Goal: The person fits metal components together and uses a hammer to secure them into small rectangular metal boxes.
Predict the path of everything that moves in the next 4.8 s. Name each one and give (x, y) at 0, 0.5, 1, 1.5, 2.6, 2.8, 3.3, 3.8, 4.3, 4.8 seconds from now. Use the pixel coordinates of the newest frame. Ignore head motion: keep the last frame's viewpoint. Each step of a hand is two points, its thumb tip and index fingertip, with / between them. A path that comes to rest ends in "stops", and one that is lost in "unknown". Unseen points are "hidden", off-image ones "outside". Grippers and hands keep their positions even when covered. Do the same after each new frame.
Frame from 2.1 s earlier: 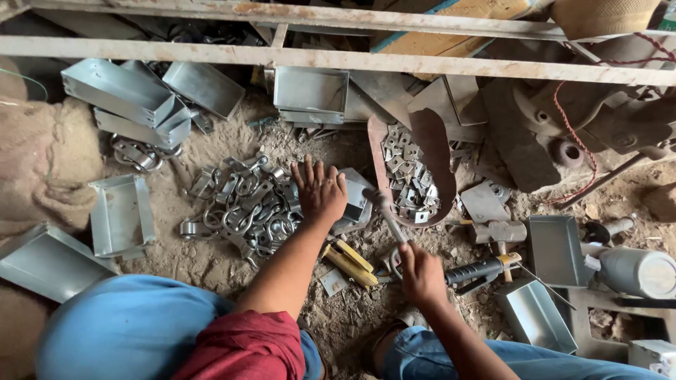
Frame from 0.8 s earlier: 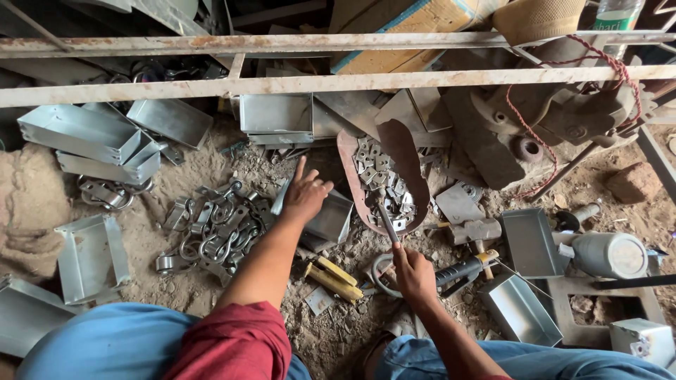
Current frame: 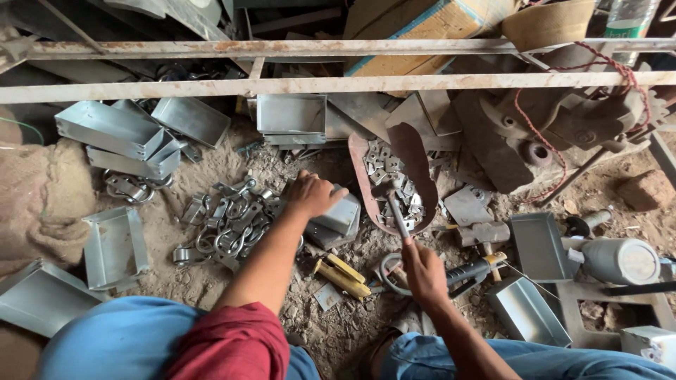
small rectangular metal box: (324, 207) (324, 208) (325, 209) (326, 208) (325, 208) (325, 208) (327, 205) (325, 187) (329, 203) (331, 206)
metal-handled ball-peen hammer: (400, 220) (386, 227) (396, 228) (384, 238) (389, 218) (387, 221) (395, 220) (399, 212) (393, 218) (406, 212)
left hand: (345, 191)/(327, 197) (342, 185)/(327, 198) (342, 187)/(329, 196) (342, 187)/(329, 198) (342, 187)/(332, 194) (342, 186)/(336, 192) (345, 183)/(335, 186) (321, 164)/(312, 177) (313, 187)/(305, 205) (338, 204)/(347, 194)
right hand: (409, 240)/(406, 264) (399, 249)/(398, 273) (404, 251)/(406, 263) (392, 253)/(394, 270) (398, 237)/(398, 263) (394, 237)/(395, 260) (400, 236)/(400, 262) (405, 231)/(401, 254) (399, 235)/(401, 259) (411, 235)/(408, 249)

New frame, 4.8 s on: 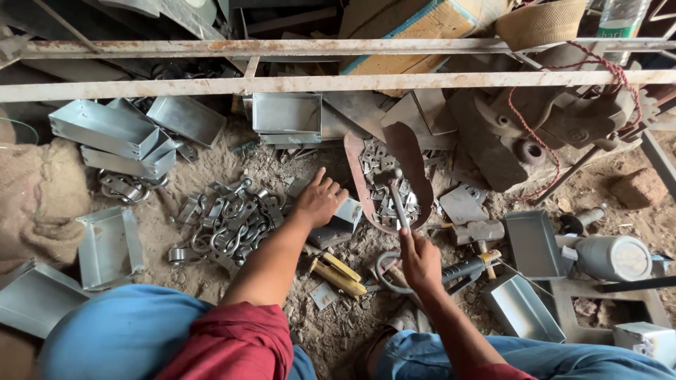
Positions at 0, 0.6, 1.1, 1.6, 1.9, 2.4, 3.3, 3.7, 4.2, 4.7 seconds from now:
small rectangular metal box: (325, 203) (315, 202) (316, 202) (313, 203) stops
metal-handled ball-peen hammer: (399, 207) (376, 232) (366, 236) (384, 215) (378, 210) (372, 228) (373, 221) (379, 217) (370, 224) (379, 217)
left hand: (332, 200)/(341, 191) (323, 212)/(325, 190) (321, 210)/(325, 187) (322, 216)/(323, 189) (321, 215)/(322, 187) (321, 216)/(327, 189) (312, 214)/(322, 196) (314, 218)/(322, 195) (311, 215)/(325, 188) (312, 211)/(323, 190)
right hand: (404, 230)/(401, 244) (385, 247)/(389, 265) (379, 252)/(383, 272) (392, 237)/(391, 252) (386, 231)/(391, 248) (380, 241)/(377, 260) (383, 238)/(380, 258) (388, 236)/(384, 253) (379, 240)/(375, 264) (386, 237)/(384, 251)

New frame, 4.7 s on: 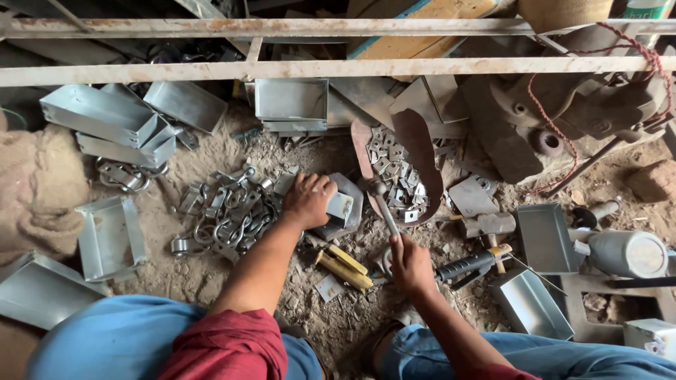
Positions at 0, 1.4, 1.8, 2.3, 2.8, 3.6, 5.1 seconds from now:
small rectangular metal box: (316, 198) (326, 201) (326, 199) (325, 201) (326, 204) (324, 207) (315, 184)
metal-handled ball-peen hammer: (388, 216) (407, 205) (390, 222) (400, 208) (384, 220) (386, 222) (394, 230)
left hand: (319, 210)/(330, 188) (342, 185)/(334, 194) (343, 183)/(338, 187) (343, 186)/(336, 191) (345, 189)/(339, 191) (344, 192)/(339, 192) (301, 156)/(301, 168)
right hand: (396, 237)/(393, 251) (416, 230)/(410, 251) (399, 241)/(398, 255) (408, 236)/(404, 251) (392, 241)/(393, 250) (393, 236)/(394, 258) (403, 249)/(406, 269)

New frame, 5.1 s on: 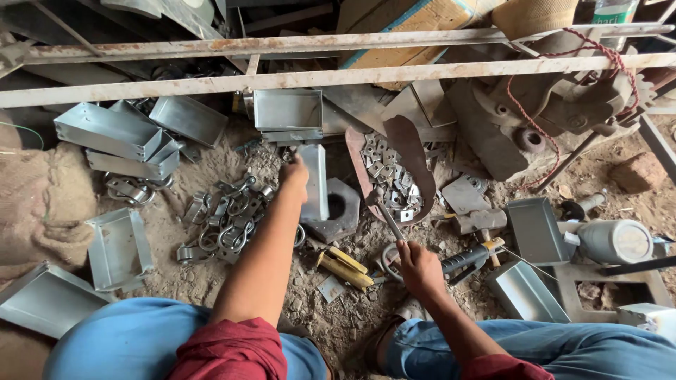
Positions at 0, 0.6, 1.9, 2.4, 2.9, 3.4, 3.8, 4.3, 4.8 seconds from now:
small rectangular metal box: (313, 183) (314, 199) (324, 199) stops
metal-handled ball-peen hammer: (391, 223) (384, 224) (394, 203) (382, 217) (394, 202) (390, 213) (387, 217) (383, 216) (385, 225)
left hand: (298, 155)/(299, 167) (301, 187)/(278, 183) (331, 181)/(319, 182) (333, 180)/(325, 180) stops
right hand: (400, 240)/(404, 260) (396, 241)/(400, 262) (401, 227)/(403, 244) (387, 231)/(392, 248) (401, 225)/(405, 243) (396, 233)/(399, 244) (395, 235)/(397, 244) (393, 234)/(395, 251) (394, 240)/(394, 257)

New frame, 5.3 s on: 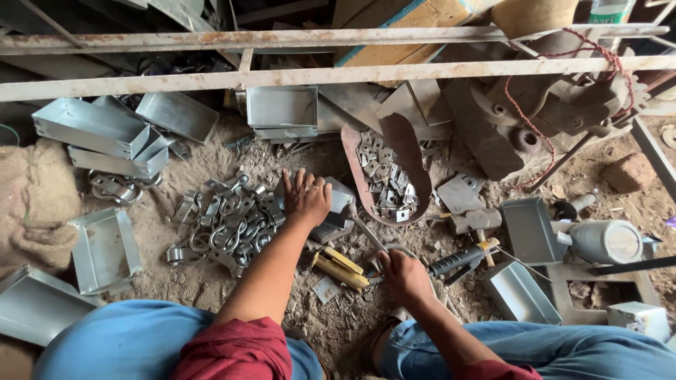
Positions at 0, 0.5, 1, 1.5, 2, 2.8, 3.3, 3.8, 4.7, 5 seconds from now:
metal-handled ball-peen hammer: (371, 235) (398, 214) (396, 212) (406, 212) (394, 210) (383, 206) (388, 206) (388, 204) (384, 202) (420, 194)
left hand: (328, 182)/(319, 180) (325, 191)/(333, 179) (326, 218)/(316, 217) (337, 178)/(330, 180) (338, 175)/(332, 175) (339, 181)/(334, 184) (339, 178)/(332, 181) (297, 172)/(294, 174) (327, 180)/(318, 170) (329, 186)/(318, 184)
right hand: (382, 255)/(384, 269) (402, 235)/(408, 257) (401, 233)/(404, 254) (412, 233)/(411, 244) (397, 231)/(397, 243) (388, 223)/(392, 241) (395, 224)/(398, 238) (395, 222)/(398, 237) (395, 224)/(398, 244) (418, 217)/(409, 231)

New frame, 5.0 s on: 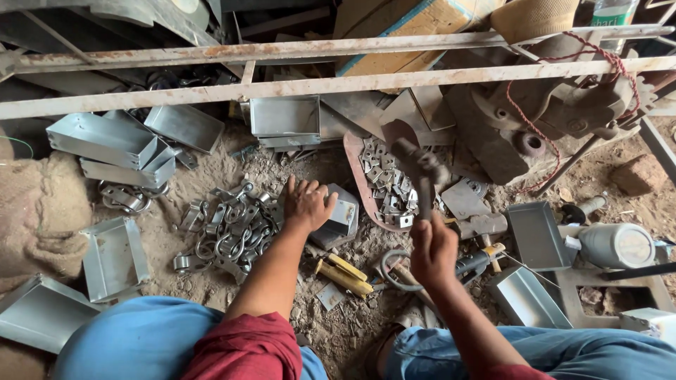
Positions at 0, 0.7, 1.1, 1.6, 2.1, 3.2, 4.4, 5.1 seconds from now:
metal-handled ball-peen hammer: (425, 199) (390, 206) (385, 212) (390, 221) (387, 212) (380, 232) (340, 324) (342, 335)
left hand: (334, 193)/(323, 191) (334, 191)/(325, 188) (334, 191)/(325, 189) (335, 190)/(326, 187) (336, 188)/(326, 186) (333, 187)/(324, 186) (309, 186)/(305, 197) (316, 211)/(312, 218)
right hand: (423, 222)/(415, 237) (401, 230)/(403, 248) (395, 238)/(400, 255) (393, 241)/(397, 251) (395, 235)/(392, 251) (391, 250)/(393, 263) (354, 349)/(364, 350) (423, 261)/(430, 266)

